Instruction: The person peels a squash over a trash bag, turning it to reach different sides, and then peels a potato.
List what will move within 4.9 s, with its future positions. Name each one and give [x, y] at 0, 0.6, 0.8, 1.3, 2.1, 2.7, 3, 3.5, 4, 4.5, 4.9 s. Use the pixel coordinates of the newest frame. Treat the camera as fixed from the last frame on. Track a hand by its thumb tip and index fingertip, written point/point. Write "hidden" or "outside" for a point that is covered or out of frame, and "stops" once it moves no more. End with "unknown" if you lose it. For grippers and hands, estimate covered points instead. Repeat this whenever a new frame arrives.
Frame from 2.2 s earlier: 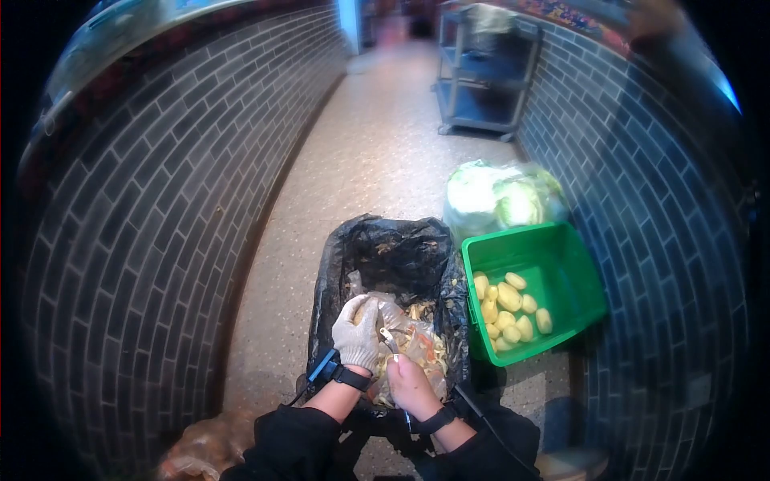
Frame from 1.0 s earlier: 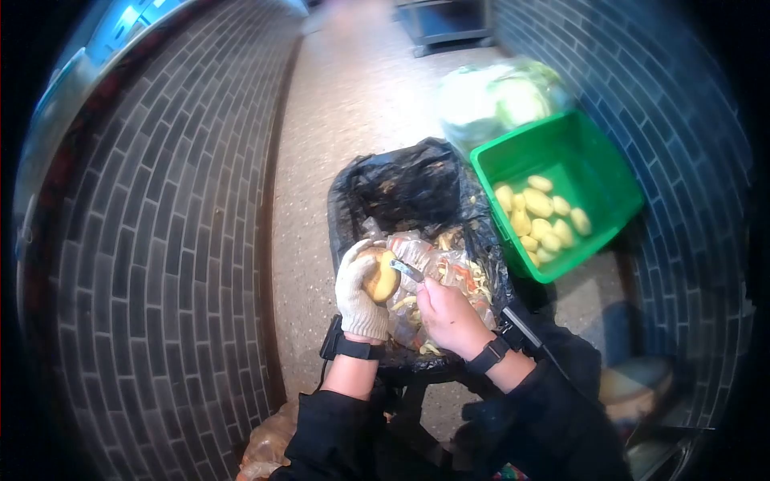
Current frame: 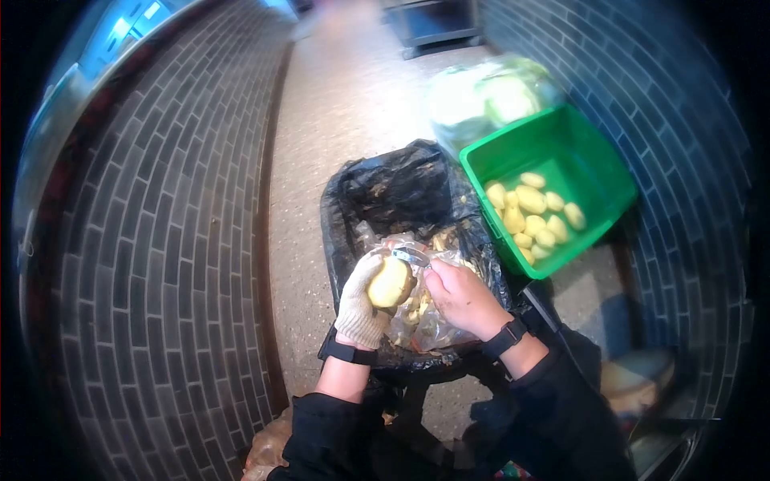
yellow potato: [390, 281] [355, 265] [364, 268] [366, 259] [359, 262] [386, 272] [368, 258] [380, 268] [359, 261] [393, 276] [384, 276]
metal vegetable peeler: [416, 260] [412, 275] [415, 257] [389, 299] [411, 273] [414, 264] [389, 301] [412, 270] [403, 279] [419, 258] [405, 273]
left hand: [370, 256]/[388, 249] [333, 246]/[345, 238] [346, 250]/[354, 242] [340, 242]/[356, 239] [330, 245]/[345, 239] [371, 248]/[376, 243] [345, 240]/[347, 239] [372, 248]/[364, 238] [337, 240]/[359, 240] [375, 249]/[390, 250] [362, 248]/[375, 250]
right hand: [427, 273]/[431, 280] [415, 292]/[422, 297] [422, 272]/[430, 279] [392, 315]/[398, 321] [416, 287]/[420, 298] [421, 281]/[425, 290] [395, 316]/[400, 323] [416, 286]/[423, 293] [408, 296]/[413, 302] [424, 273]/[431, 283] [408, 292]/[417, 299]

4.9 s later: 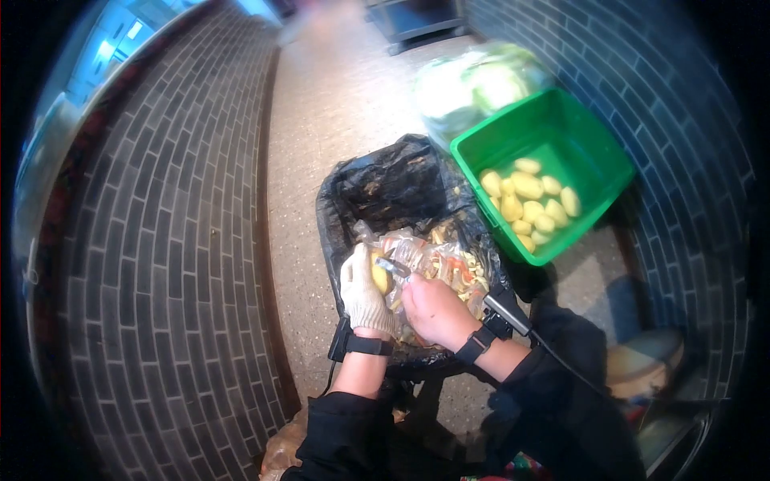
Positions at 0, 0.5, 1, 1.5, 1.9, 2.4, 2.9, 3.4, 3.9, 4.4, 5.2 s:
yellow potato: [379, 274] [375, 264] [379, 274] [354, 261] [385, 274] [357, 259] [367, 262] [379, 268] [376, 268] [362, 259] [362, 264]
metal vegetable peeler: [398, 269] [411, 252] [397, 272] [388, 294] [411, 254] [386, 296] [391, 288] [415, 251] [401, 268] [407, 257] [404, 260]
left hand: [354, 248]/[368, 249] [342, 240]/[372, 241] [353, 250]/[374, 249] [323, 246]/[352, 242] [368, 249]/[388, 248] [330, 249]/[353, 245] [345, 247]/[363, 245] [362, 244]/[379, 244] [352, 248]/[359, 248] [338, 242]/[355, 238] [335, 238]/[359, 241]
right hand: [403, 289]/[413, 295] [420, 267]/[428, 274] [404, 289]/[414, 295] [399, 305]/[409, 309] [420, 268]/[426, 275] [394, 309]/[404, 314] [399, 304]/[411, 306] [425, 264]/[432, 270] [406, 286]/[414, 295] [414, 273]/[424, 281] [413, 275]/[421, 282]

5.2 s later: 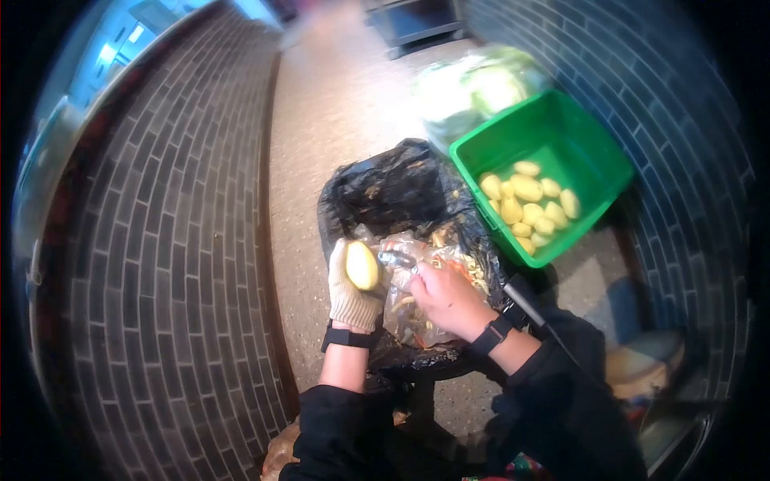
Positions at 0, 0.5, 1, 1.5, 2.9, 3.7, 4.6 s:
yellow potato: [362, 266] [389, 279] [371, 271] [389, 278] [347, 271] [405, 301] [414, 307]
metal vegetable peeler: [403, 262] [406, 259] [392, 290] [412, 255] [398, 290] [446, 268] [439, 278]
left hand: [335, 241]/[359, 243] [371, 244]/[397, 251] [351, 251]/[370, 255] [370, 248]/[394, 251] [308, 262]/[342, 247] [428, 320]/[411, 280] [432, 321]/[421, 288]
right hand: [411, 277]/[420, 284] [415, 274]/[423, 281] [397, 310]/[408, 314] [423, 270]/[432, 276] [401, 305]/[415, 309] [436, 258]/[445, 270] [430, 273]/[437, 286]

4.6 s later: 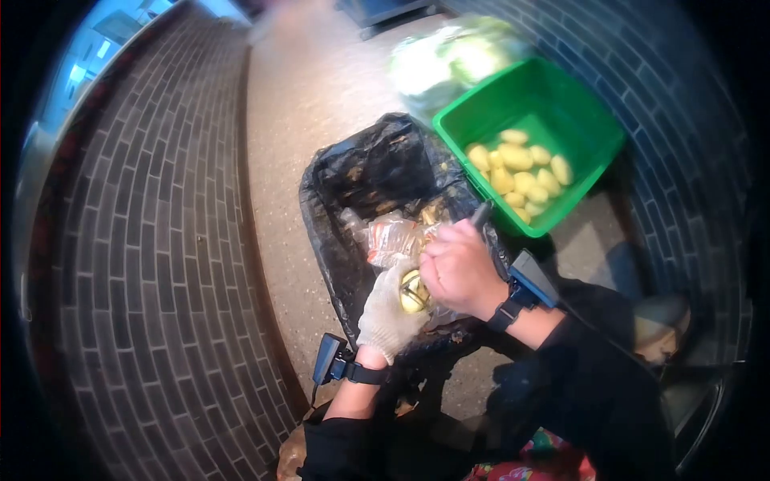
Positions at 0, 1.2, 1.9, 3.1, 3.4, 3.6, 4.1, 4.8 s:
yellow potato: [413, 291] [408, 290] [397, 289] [399, 286] [405, 288] [405, 286] [404, 286] [398, 284]
metal vegetable peeler: [438, 257] [457, 246] [451, 238] [448, 241] [432, 257] [449, 238] [434, 257] [434, 248]
left hand: [433, 305]/[418, 270] [419, 299]/[405, 251] [418, 305]/[389, 245] [422, 307]/[408, 264] [420, 303]/[410, 264] [419, 305]/[407, 264] [422, 305]/[413, 264] [414, 305]/[402, 262]
right hand: [427, 253]/[437, 266] [440, 234]/[450, 253] [442, 222]/[453, 241] [434, 227]/[444, 246] [415, 252]/[427, 269] [432, 230]/[441, 245] [416, 249]/[427, 265] [416, 241]/[428, 256]

